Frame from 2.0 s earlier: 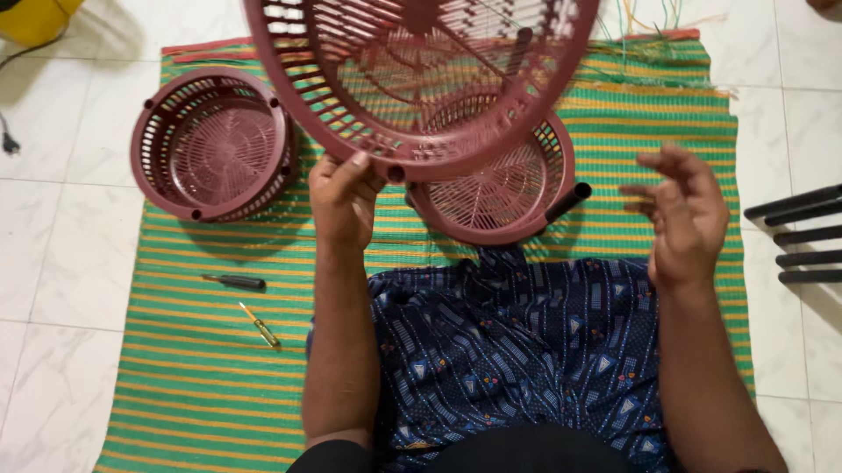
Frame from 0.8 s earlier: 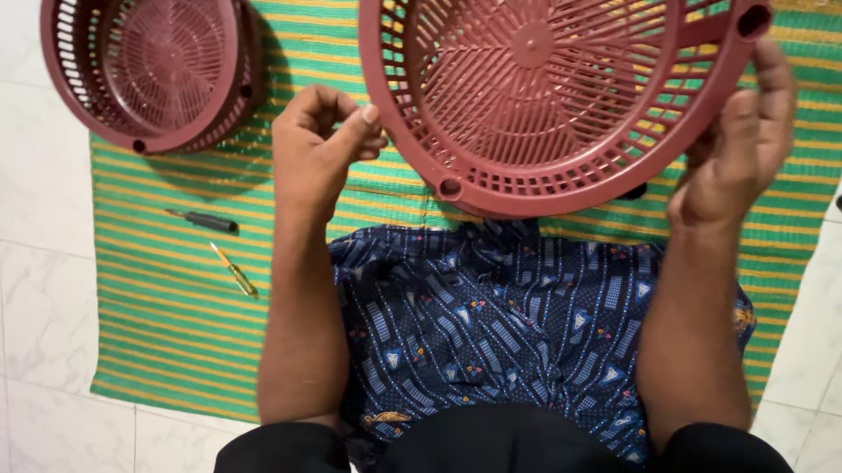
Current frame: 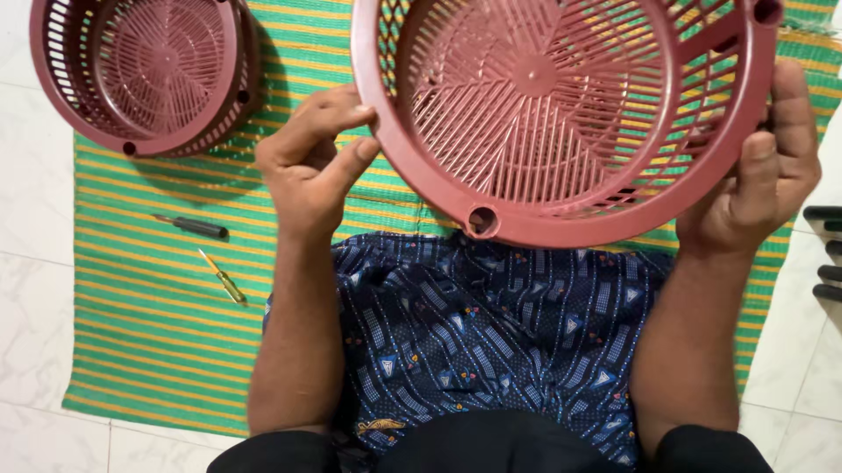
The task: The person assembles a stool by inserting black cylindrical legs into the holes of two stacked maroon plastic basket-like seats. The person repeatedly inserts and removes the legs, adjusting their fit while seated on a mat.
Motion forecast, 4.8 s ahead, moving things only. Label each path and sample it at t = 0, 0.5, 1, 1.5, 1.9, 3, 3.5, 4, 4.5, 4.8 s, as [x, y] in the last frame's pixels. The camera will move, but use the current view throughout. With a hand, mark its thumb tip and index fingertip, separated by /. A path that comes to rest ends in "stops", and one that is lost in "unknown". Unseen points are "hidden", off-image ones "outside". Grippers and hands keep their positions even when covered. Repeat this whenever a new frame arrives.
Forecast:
maroon plastic basket: [553, 89] [522, 83] [513, 71] [505, 41] [504, 86] [517, 66] [506, 92] [518, 95] [539, 60] [532, 53]
left hand: [377, 144]/[365, 111] [376, 114]/[348, 64] [364, 88]/[364, 63] [400, 150]/[404, 142] [343, 112]/[310, 51] [387, 140]/[374, 129] [401, 159]/[401, 139] [402, 162]/[410, 136] [415, 167]/[414, 138] [428, 175]/[427, 149]
right hand: [751, 130]/[768, 71] [698, 105]/[703, 72] [709, 148]/[716, 107] [690, 54]/[670, 51] [639, 193]/[648, 158] [662, 163]/[700, 113] [597, 193]/[611, 181] [540, 240]/[571, 222] [615, 198]/[633, 172] [625, 181]/[643, 151]

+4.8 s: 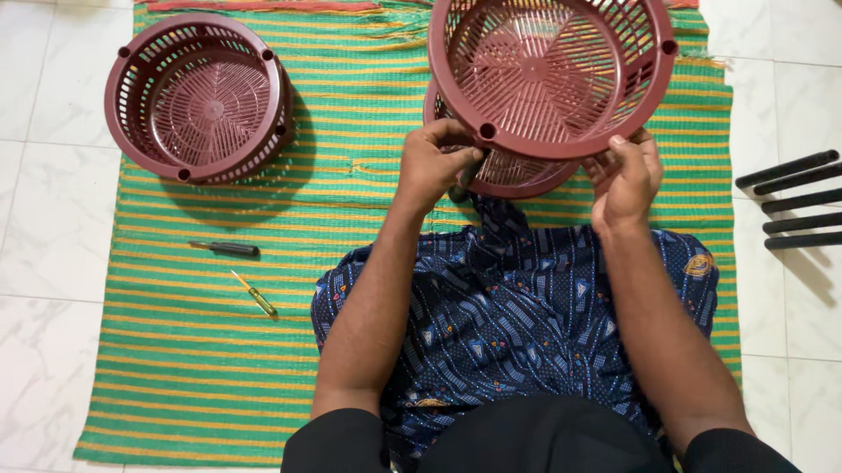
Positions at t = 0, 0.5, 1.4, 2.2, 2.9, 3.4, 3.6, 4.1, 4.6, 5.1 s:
maroon plastic basket: [547, 63] [549, 73] [534, 71] [537, 61] [519, 83] [566, 81] [568, 84] [566, 90] [566, 73] [557, 83]
maroon plastic basket with black legs: [503, 151] [503, 151] [503, 151] [503, 151] [530, 160] [561, 147] [578, 143] [582, 147] [574, 133] [586, 156]
left hand: [478, 155]/[476, 137] [477, 160]/[477, 141] [474, 163]/[476, 142] [483, 164]/[472, 142] [429, 130]/[425, 113] [659, 162]/[683, 116] [657, 127]/[675, 105] [641, 137]/[656, 115] [617, 172]/[641, 141] [559, 171]/[563, 158]
right hand: [617, 136]/[623, 120] [548, 181]/[550, 171] [495, 164]/[488, 138] [489, 162]/[482, 134] [604, 154]/[619, 114] [582, 155]/[585, 140] [595, 157]/[599, 130] [590, 156]/[599, 130] [553, 184]/[562, 172] [550, 159]/[567, 138]

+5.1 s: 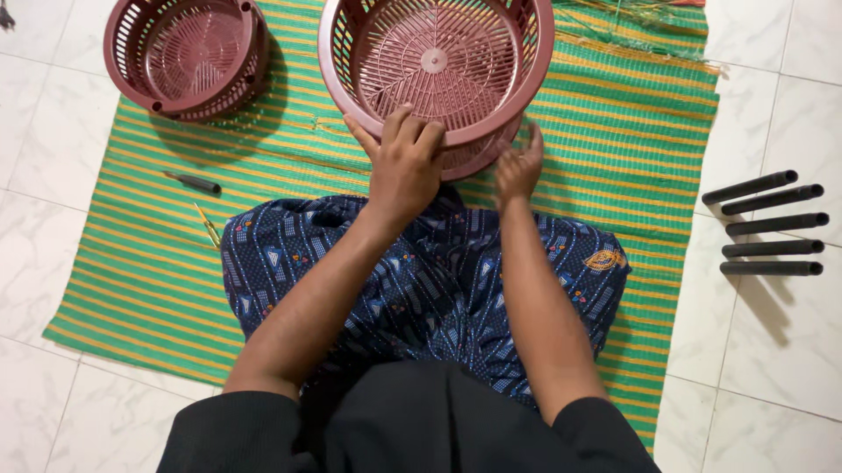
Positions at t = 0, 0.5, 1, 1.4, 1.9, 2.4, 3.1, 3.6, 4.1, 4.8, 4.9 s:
maroon plastic basket: [435, 55] [447, 46] [438, 60] [435, 68] [441, 68] [498, 46] [473, 65] [482, 89] [481, 79] [475, 55] [473, 72]
maroon plastic basket with black legs: [454, 131] [450, 133] [455, 131] [459, 128] [459, 130] [500, 130] [486, 134] [479, 146] [480, 139] [461, 142] [460, 154]
left hand: [439, 144]/[441, 131] [351, 73]/[360, 68] [439, 134]/[456, 123] [487, 137]/[492, 115] [490, 135]/[501, 119] [442, 90]/[455, 77] [438, 139]/[439, 118] unknown
right hand: [499, 144]/[529, 127] [426, 183]/[423, 183] [546, 128]/[539, 129] [485, 149]/[489, 129] [483, 159]/[492, 148] [448, 158]/[463, 136] [423, 156]/[442, 141] [421, 163]/[442, 154] [425, 156]/[439, 154] [482, 166]/[476, 166] [538, 153]/[521, 160]

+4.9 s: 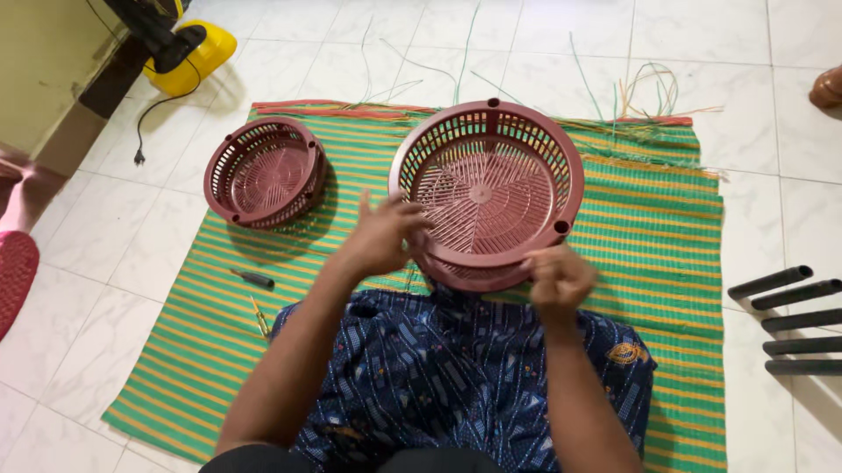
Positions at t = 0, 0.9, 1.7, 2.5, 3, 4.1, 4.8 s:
maroon plastic basket: [485, 184] [454, 147] [467, 154] [448, 166] [476, 142] stops
maroon plastic basket with black legs: [479, 250] [468, 221] [478, 214] [456, 224] [476, 197] stops
black cylindrical leg: [804, 368] [804, 368] [804, 368] [804, 368] [804, 368] [779, 372] [500, 207]
left hand: [423, 251]/[434, 224] [440, 205]/[453, 194] [516, 163]/[507, 119] [511, 200]/[509, 184] [642, 269]/[650, 264] [702, 350]/[714, 312] [504, 272]/[517, 250]
right hand: [547, 246]/[533, 253] [475, 243]/[478, 227] [469, 252]/[477, 233] [504, 238]/[503, 226] [671, 296]/[670, 284] [811, 407]/[817, 384] [484, 282]/[523, 223]

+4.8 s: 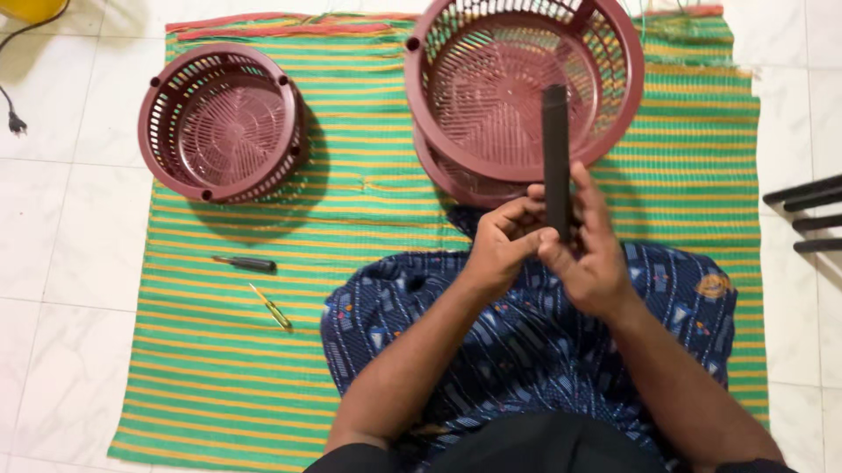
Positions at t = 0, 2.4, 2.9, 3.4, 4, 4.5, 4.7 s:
black cylindrical leg: [556, 164] [573, 217] [588, 212] [633, 325] [656, 267] [637, 251] [671, 254]
right hand: [547, 249]/[576, 179] [628, 202]/[618, 166] [651, 206]/[636, 167] [634, 274]/[627, 243] [655, 213]/[646, 177] [651, 188]/[641, 141] [672, 201]/[658, 155]

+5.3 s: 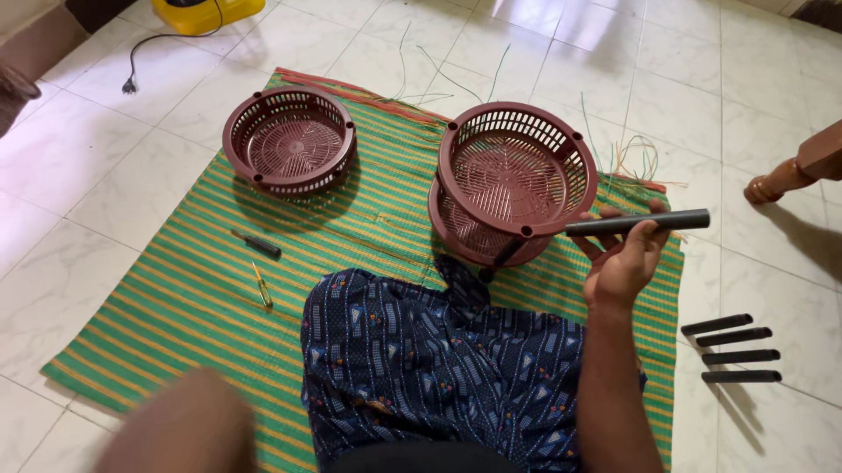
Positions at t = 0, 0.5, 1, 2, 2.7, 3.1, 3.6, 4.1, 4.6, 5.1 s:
maroon plastic basket with black legs: [488, 221] [477, 215] [470, 211] [484, 207] [480, 223] [472, 218] [471, 216] [486, 209] stops
black cylindrical leg: [638, 223] [642, 265] [605, 234] [521, 192] [496, 239] [490, 226] [504, 234] [560, 189] [530, 203] [511, 203]
left hand: [376, 342]/[370, 332] [470, 208]/[430, 200] [471, 203]/[455, 184] [440, 175]/[428, 159] [444, 216]/[447, 214] [467, 318]/[455, 287] [472, 331]/[470, 319] [463, 212]/[461, 203] [495, 245]/[490, 227] [488, 237]/[483, 222]
right hand: [650, 223]/[652, 202] [621, 260]/[644, 247] [571, 233]/[620, 209] [493, 212]/[512, 179] [485, 249]/[490, 214] [491, 228]/[496, 225] [505, 226]/[504, 220] [532, 206]/[533, 189] [505, 217]/[512, 203] [496, 222]/[489, 195]

